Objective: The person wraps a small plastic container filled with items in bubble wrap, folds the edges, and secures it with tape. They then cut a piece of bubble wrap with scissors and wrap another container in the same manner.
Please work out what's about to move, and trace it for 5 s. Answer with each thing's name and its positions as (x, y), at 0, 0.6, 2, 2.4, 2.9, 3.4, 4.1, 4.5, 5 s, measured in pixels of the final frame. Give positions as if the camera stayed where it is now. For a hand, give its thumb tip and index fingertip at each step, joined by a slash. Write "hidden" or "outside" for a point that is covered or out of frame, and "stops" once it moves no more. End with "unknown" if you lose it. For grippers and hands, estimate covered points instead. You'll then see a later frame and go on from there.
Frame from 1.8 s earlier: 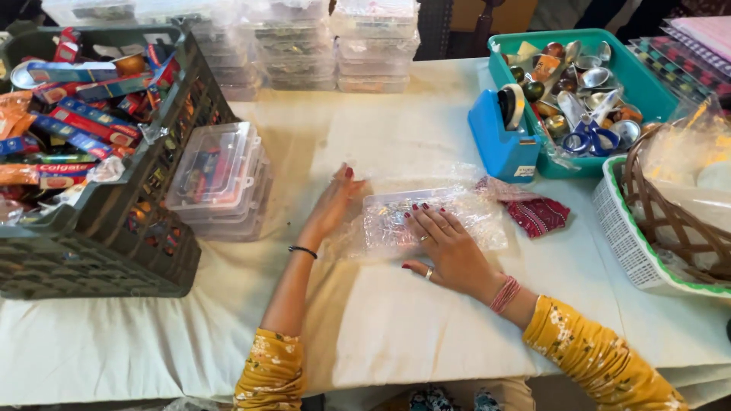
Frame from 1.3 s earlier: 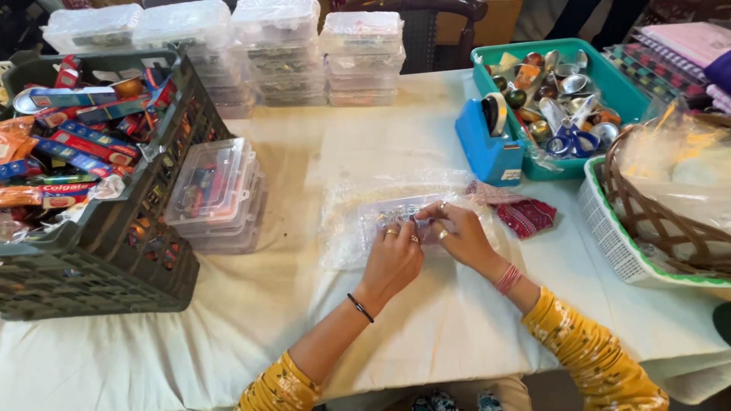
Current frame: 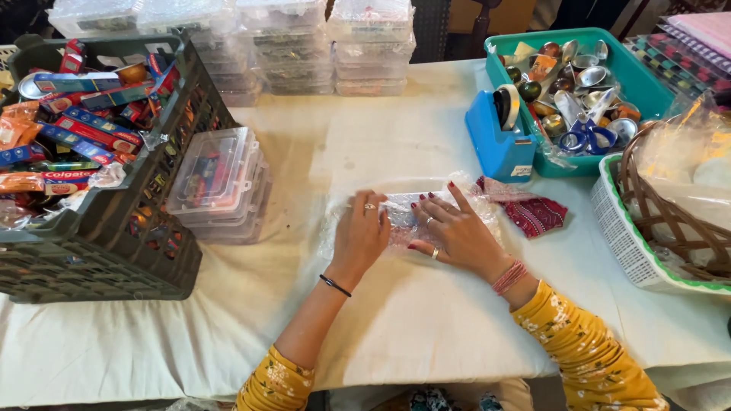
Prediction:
small clear plastic container of colorful items: (409, 218) (407, 218) (395, 209) (396, 206) (397, 207) (396, 205) (394, 208) (389, 207) (395, 201)
sheet of bubble wrap: (409, 218) (406, 219) (395, 212) (395, 210) (396, 210) stops
strip of clear tape: hidden hidden hidden hidden (528, 143) (507, 178) (397, 194) (393, 192) hidden
left hand: (382, 213)/(385, 200) (409, 247)/(394, 203) (401, 234)/(383, 198) (403, 235)/(384, 199) (402, 236)/(385, 198) (405, 232)/(384, 196) (405, 234)/(384, 197) (403, 234)/(382, 196) (409, 232)/(387, 190)
right hand: (413, 245)/(416, 205) (421, 249)/(429, 196) (527, 134)/(528, 127) (535, 125)/(526, 128) (540, 147)/(533, 152) (518, 175)/(511, 175) (402, 192)/(400, 187) (395, 190)/(404, 180) (419, 204)/(426, 196)

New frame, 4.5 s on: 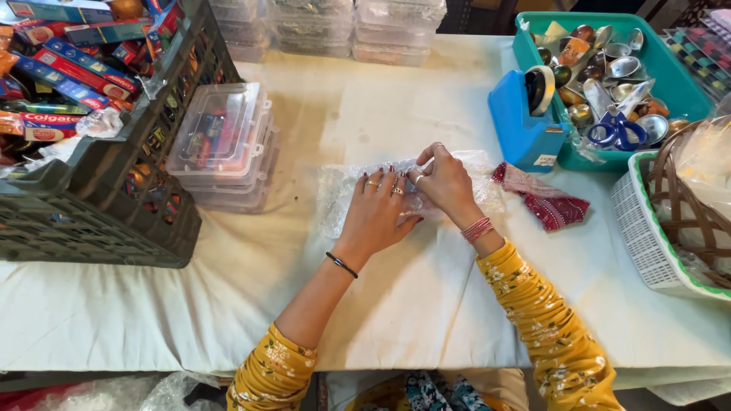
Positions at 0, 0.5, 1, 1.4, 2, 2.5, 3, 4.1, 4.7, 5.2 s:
small clear plastic container of colorful items: (411, 192) (420, 185) (445, 204) (458, 194) (434, 200) (434, 200) (434, 200) (431, 213) (450, 186) (444, 185)
sheet of bubble wrap: (411, 193) (416, 188) (434, 210) (444, 210) (439, 208) (439, 208) (439, 208) (429, 204) (450, 186) (441, 184)
left hand: (417, 220)/(399, 177) (426, 219)/(406, 172) (424, 190)/(403, 190) (424, 179)/(400, 175) (597, 267)/(628, 255) (550, 354)/(579, 349) (433, 186)/(424, 194) (406, 176)/(411, 163) (444, 220)/(422, 194) (422, 225)/(403, 172)
right hand: (412, 173)/(423, 163) (438, 190)/(445, 182) (469, 228)/(469, 237) (464, 217)/(474, 192) (437, 104)/(446, 90) (438, 99)/(442, 87) (459, 159)/(470, 190) (451, 185)/(487, 139) (488, 163)/(504, 153) (465, 171)/(476, 156)

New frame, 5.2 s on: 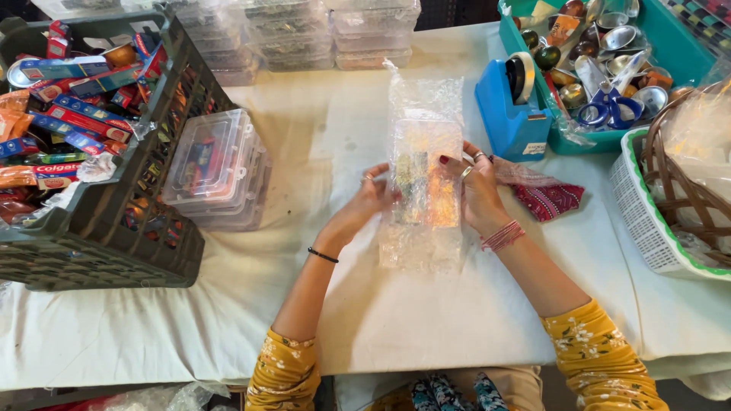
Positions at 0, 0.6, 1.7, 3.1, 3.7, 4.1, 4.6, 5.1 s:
small clear plastic container of colorful items: (426, 174) (407, 201) (411, 202) (407, 190) (409, 188) (408, 190) (410, 184) (412, 171)
sheet of bubble wrap: (424, 174) (404, 190) (411, 200) (407, 192) (409, 190) (408, 192) (410, 186) (412, 175)
left hand: (406, 215)/(387, 166) (391, 180)/(387, 155) (387, 170)/(373, 145) (400, 144)/(399, 132) (405, 165)/(410, 127) (408, 163)/(411, 135) (397, 152)/(405, 136) (395, 151)/(408, 138)
right hand: (445, 158)/(457, 141) (447, 146)/(443, 126) (418, 152)/(424, 145) (420, 135)/(421, 126) (424, 140)/(420, 134) (427, 148)/(418, 145) (423, 154)/(419, 129) (463, 123)/(461, 101)

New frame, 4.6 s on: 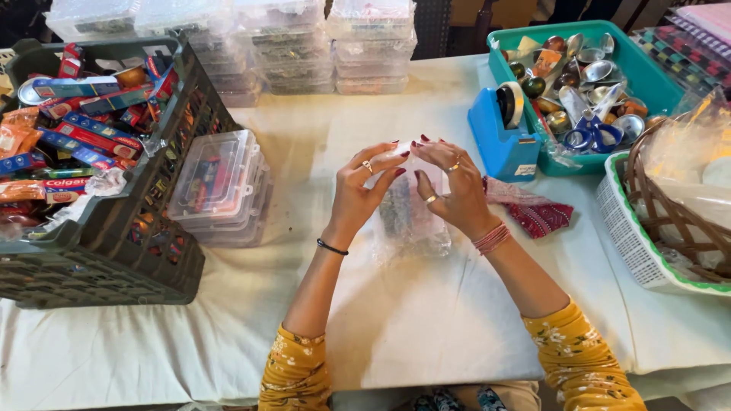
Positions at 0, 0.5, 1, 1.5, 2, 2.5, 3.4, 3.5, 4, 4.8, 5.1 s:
small clear plastic container of colorful items: (409, 200) (411, 187) (401, 172) (400, 172) (400, 173) (405, 175) (409, 179) (409, 180) (404, 178) (345, 148) (416, 154)
sheet of bubble wrap: (409, 202) (411, 192) (401, 175) (400, 175) (399, 175) (405, 178) (409, 181) (409, 182) (404, 180) (359, 148) (431, 148)
strip of clear tape: hidden hidden hidden hidden (527, 133) (530, 144) (408, 166) (409, 165) (405, 165) hidden hidden
left hand: (396, 170)/(404, 155) (394, 169)/(407, 157) (385, 162)/(396, 154) (385, 170)/(402, 159) (387, 168)/(401, 158) (390, 169)/(405, 159) (395, 175)/(403, 167) (396, 175)/(404, 169) (396, 178)/(394, 171) (306, 161)/(270, 163) (385, 183)/(347, 159)
right hand: (420, 172)/(417, 149) (457, 144)/(456, 123) (531, 125)/(540, 129) (546, 114)/(542, 110) (532, 138)/(531, 147) (532, 147)/(527, 158) (412, 164)/(415, 177) (412, 163)/(417, 176) (410, 162)/(421, 190) (381, 219)/(381, 242) (453, 158)/(438, 155)

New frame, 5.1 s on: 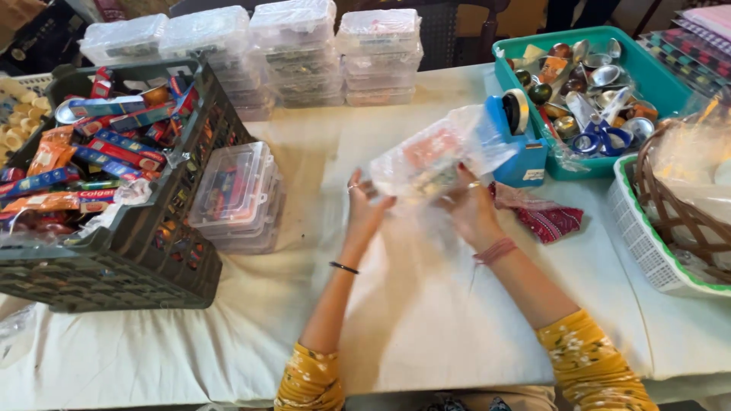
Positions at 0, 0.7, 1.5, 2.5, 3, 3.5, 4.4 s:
small clear plastic container of colorful items: (425, 163) (426, 178) (415, 194) (415, 218) (405, 187) (410, 188) (413, 186)
sheet of bubble wrap: (440, 158) (439, 172) (422, 180) (415, 209) (405, 176) (410, 179) (413, 175)
left hand: (394, 192)/(357, 168) (519, 364)/outside (408, 186)/(381, 143) (410, 182)/(401, 169) (403, 154)/(391, 158) (411, 151)/(402, 156) (407, 160)/(385, 142)
right hand: (461, 167)/(447, 164) (460, 171)/(453, 164) (448, 189)/(438, 171) (424, 185)/(414, 169) (422, 160)/(429, 134) (423, 167)/(439, 165) (428, 162)/(442, 132)

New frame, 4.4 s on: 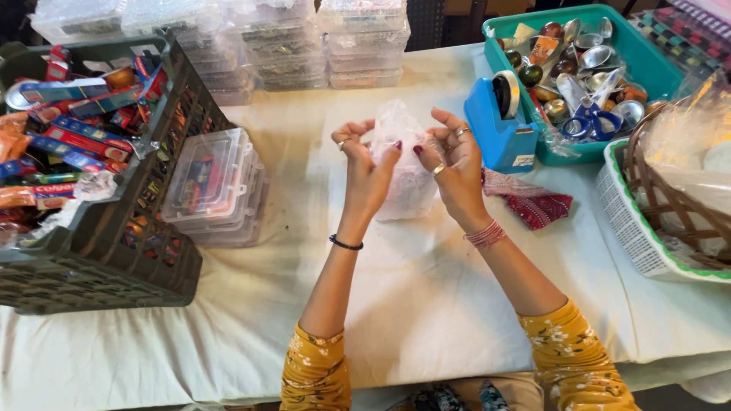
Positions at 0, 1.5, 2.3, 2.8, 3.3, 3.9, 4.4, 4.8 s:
sheet of bubble wrap: (403, 162) (403, 178) (406, 181) (403, 182) (405, 183) (410, 175) stops
strip of clear tape: hidden hidden hidden hidden hidden hidden (532, 115) (526, 132)
left hand: (397, 147)/(373, 128) (407, 157)/(398, 135) (406, 159)/(406, 142) (397, 151)/(397, 147) (406, 168)/(414, 141) stops
right hand: (419, 149)/(433, 118) (420, 149)/(429, 133) (422, 149)/(428, 142) (420, 181)/(406, 153) (425, 159)/(418, 147) (539, 112)/(545, 113) (548, 120)/(540, 121) (539, 135)/(532, 141)

